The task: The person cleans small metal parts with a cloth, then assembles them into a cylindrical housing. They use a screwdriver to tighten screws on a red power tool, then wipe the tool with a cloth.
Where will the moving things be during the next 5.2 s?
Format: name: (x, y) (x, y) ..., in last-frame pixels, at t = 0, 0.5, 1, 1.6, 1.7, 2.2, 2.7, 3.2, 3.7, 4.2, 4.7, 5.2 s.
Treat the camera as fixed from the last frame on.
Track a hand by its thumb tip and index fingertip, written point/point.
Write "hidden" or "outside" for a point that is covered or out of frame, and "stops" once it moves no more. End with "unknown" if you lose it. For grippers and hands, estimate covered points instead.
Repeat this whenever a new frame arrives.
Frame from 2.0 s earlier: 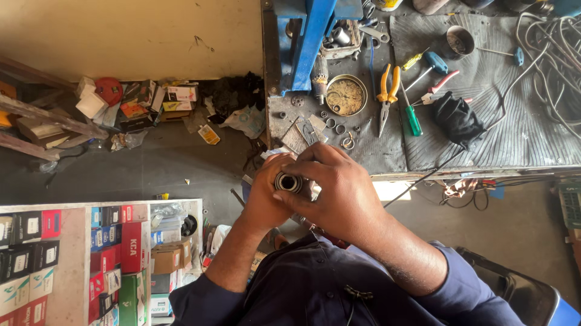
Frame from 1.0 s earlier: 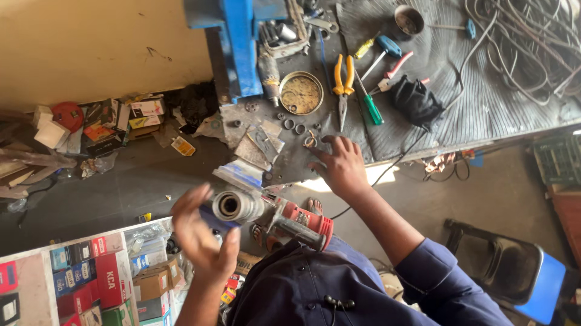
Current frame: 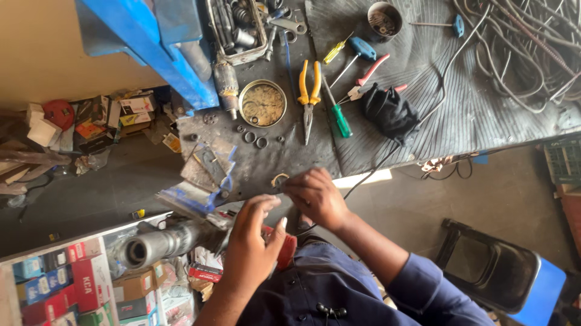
red-handled circlip pliers: (363, 86) (363, 86) (363, 86) (363, 86) (382, 82) (366, 46) (299, 134) (256, 219) (210, 238) (184, 264) (122, 238) (109, 211)
small metal snap ring: (279, 185) (313, 195) (342, 188) (447, 135) (448, 146) (412, 139) (359, 157) (289, 218) (238, 242) (193, 279) (162, 270) hidden
left hand: (283, 222)/(276, 203) (326, 197)/(320, 200) (363, 198)/(358, 201) (413, 83)/(437, 37) (413, 85)/(443, 32) (405, 48)/(413, 14) (411, 204)/(368, 74) outside/(203, 293) outside outside unknown
right hand: (290, 199)/(285, 188) (343, 187)/(342, 171) (368, 191)/(362, 187) (481, 123)/(477, 118) (485, 131)/(476, 125) (446, 139)/(436, 134) (377, 162)/(374, 160) (297, 235)/(303, 234) (227, 280)/(232, 277) outside outside/(93, 318) (54, 310)/(45, 285)

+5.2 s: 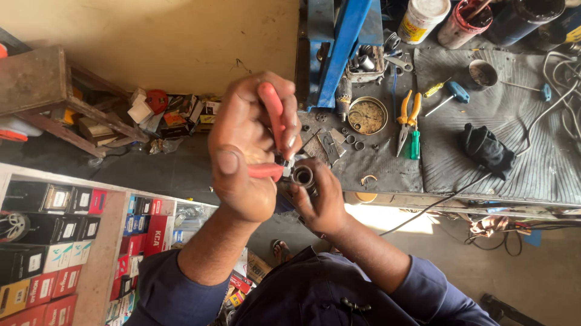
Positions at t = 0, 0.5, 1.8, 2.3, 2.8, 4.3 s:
red-handled circlip pliers: (277, 154) (293, 157) (279, 153) (208, 149) (219, 187) (375, 166)
black cloth: (488, 149) (488, 149) (488, 149) (488, 149) (488, 149) (471, 145)
left hand: (222, 151)/(283, 94) (294, 144)/(317, 108) (253, 109)/(293, 98) (192, 156)/(142, 78) (197, 192)/(193, 133) outside/(572, 163)
right hand: (296, 185)/(299, 165) (299, 184)/(308, 163) (292, 189)/(305, 167) (287, 199)/(296, 174) (287, 210)/(300, 175) outside

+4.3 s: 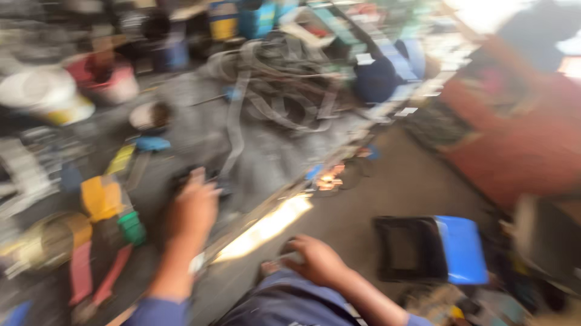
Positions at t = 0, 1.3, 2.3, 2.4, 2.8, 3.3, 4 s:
black cloth: (192, 181) (221, 218) (110, 228) stops
left hand: (213, 190)/(210, 187) (223, 267)/(221, 245) outside outside outside outside outside
right hand: (285, 265)/(284, 256) (218, 236)/(208, 228) outside outside outside outside outside

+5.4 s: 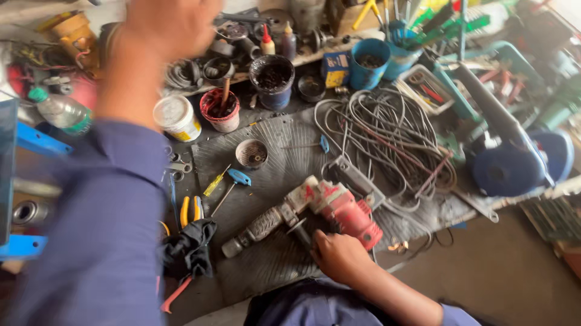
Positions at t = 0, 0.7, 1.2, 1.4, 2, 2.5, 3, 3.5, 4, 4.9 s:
black cloth: (188, 249) (188, 249) (188, 249) (188, 249) (188, 249) (188, 249) (201, 234) (182, 295) (270, 273) (292, 279)
round vented metal cap: (251, 153) (265, 146) (292, 176) (279, 173) (266, 150) (335, 198) (340, 220) (313, 261) (313, 284) (316, 294)
left hand: (218, 20)/(217, 8) (287, 149)/(255, 120) (263, 164)/(279, 151) (247, 154)/(268, 144) (279, 154)/(275, 125) (341, 206)/(306, 166) (214, 237)/(206, 239) outside outside outside
right hand: (310, 248)/(321, 240) (340, 196)/(335, 163) (300, 159)/(299, 152) (298, 157)/(299, 138) (330, 183)/(331, 163) (351, 163)/(321, 169) (368, 191)/(328, 204) (333, 286)/(293, 269) (303, 305)/(275, 305) outside/(289, 312)

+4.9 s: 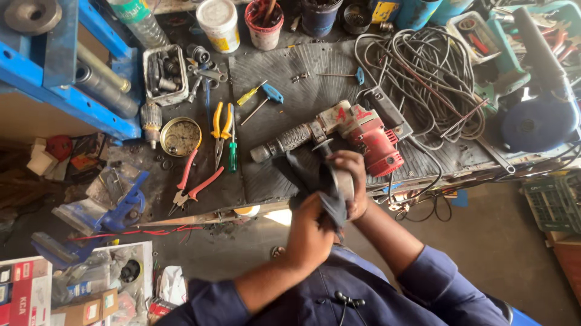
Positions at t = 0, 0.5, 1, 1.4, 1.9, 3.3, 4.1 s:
black cloth: (313, 181) (352, 194) (323, 195) (360, 171) (400, 156) (382, 165) (287, 79)
round vented metal cap: (340, 184) (351, 163) (370, 160) (370, 157) (437, 135) (452, 154) (435, 148)
left hand: (335, 213)/(336, 204) (346, 193)/(343, 184) (312, 164)/(315, 154) (378, 203)/(376, 164) (461, 175)/(455, 151) (430, 149)/(425, 135) (335, 103)/(349, 82)
right hand: (339, 192)/(335, 151) (363, 170)/(343, 139) (400, 149)/(363, 134) (382, 141)/(351, 144) (458, 145)/(429, 115) (463, 155)/(433, 138) (452, 122)/(421, 133)

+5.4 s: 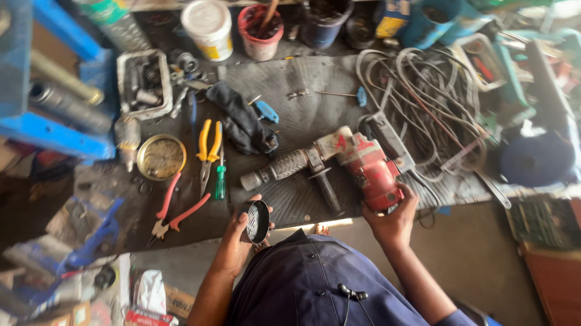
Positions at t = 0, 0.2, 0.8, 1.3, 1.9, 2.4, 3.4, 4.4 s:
red rotary hammer drill: (336, 148) (337, 154) (360, 174) (340, 172) stops
round vented metal cap: (255, 221) (250, 223) (403, 163) (419, 153) (399, 154) (395, 158) (393, 149) (393, 149)
left hand: (243, 214)/(258, 197) (236, 218)/(255, 196) (405, 197)/(433, 126) (421, 164)/(449, 108) (399, 130)/(404, 107) (403, 135)/(407, 109) (302, 88)/(299, 78) (308, 84)/(309, 79)
right hand: (365, 204)/(400, 182) (364, 210)/(401, 185) (379, 187)/(446, 163) (460, 178)/(495, 117) (388, 175)/(425, 125) (380, 176)/(416, 127) (392, 164)/(436, 111) (393, 170)/(442, 119)

